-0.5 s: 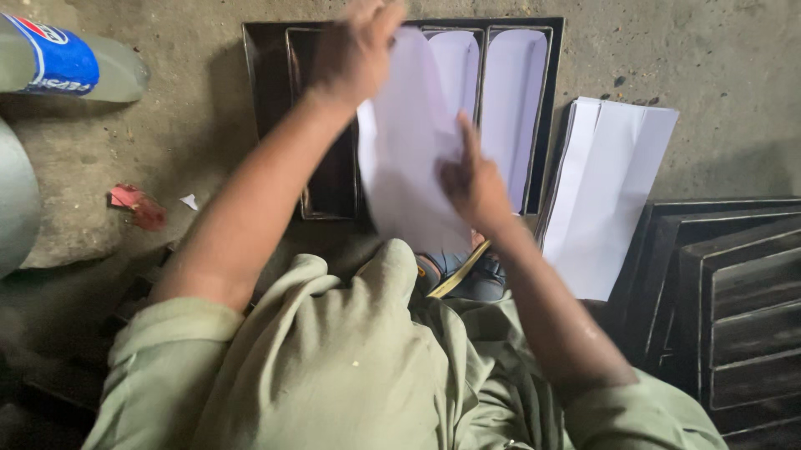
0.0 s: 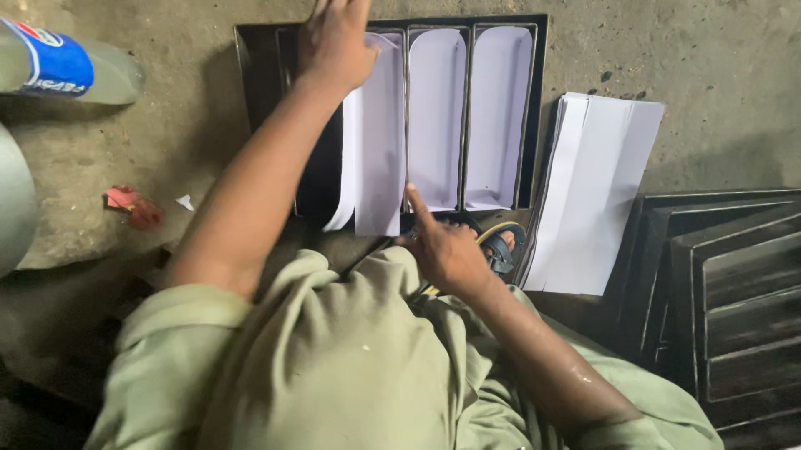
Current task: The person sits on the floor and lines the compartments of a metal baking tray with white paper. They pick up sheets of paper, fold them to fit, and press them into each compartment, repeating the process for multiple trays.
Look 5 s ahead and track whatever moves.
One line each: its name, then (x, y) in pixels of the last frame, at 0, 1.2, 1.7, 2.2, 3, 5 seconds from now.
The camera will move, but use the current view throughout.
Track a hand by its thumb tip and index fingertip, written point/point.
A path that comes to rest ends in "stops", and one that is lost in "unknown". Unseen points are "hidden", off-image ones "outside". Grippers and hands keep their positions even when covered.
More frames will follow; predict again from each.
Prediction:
white paper sheet: (595, 191) (595, 191) (595, 191) (590, 190) (423, 168) (330, 145)
left hand: (375, 49)/(364, 0) (387, 94)/(388, 68) (386, 106)/(387, 91) (291, 114)/(277, 81) (418, 112)/(424, 103) (303, 38)/outside
right hand: (412, 240)/(417, 186) (378, 236)/(363, 195) outside (531, 222)/(559, 215) (443, 170)/(464, 147) (364, 248)/(377, 187)

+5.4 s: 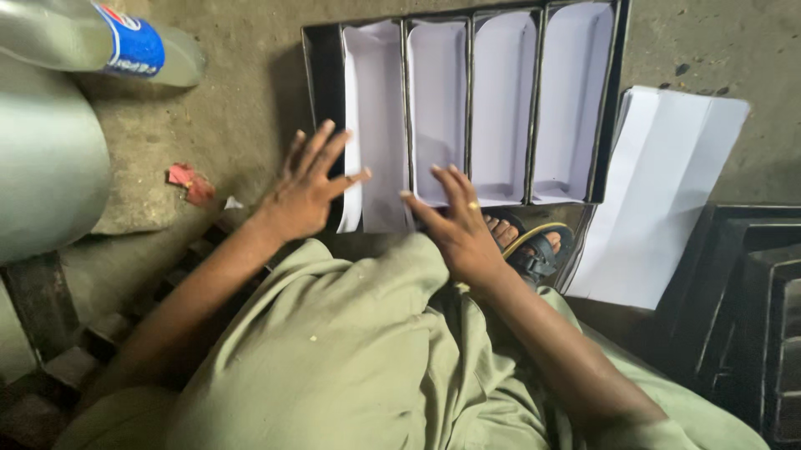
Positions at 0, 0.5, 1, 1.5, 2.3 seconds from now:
white paper sheet: (374, 125) (374, 118) (377, 111) (377, 119) (368, 107)
empty black metal baking tray: (776, 356) (776, 356) (776, 356) (776, 356) outside
left hand: (325, 191)/(362, 174) (367, 190)/(358, 190) (385, 160)/(382, 143) (394, 90)/(390, 74) (335, 109)/(305, 81)
right hand: (437, 228)/(406, 195) (397, 215)/(391, 199) (382, 216)/(383, 186) (386, 229)/(375, 192) (775, 403)/(745, 385)

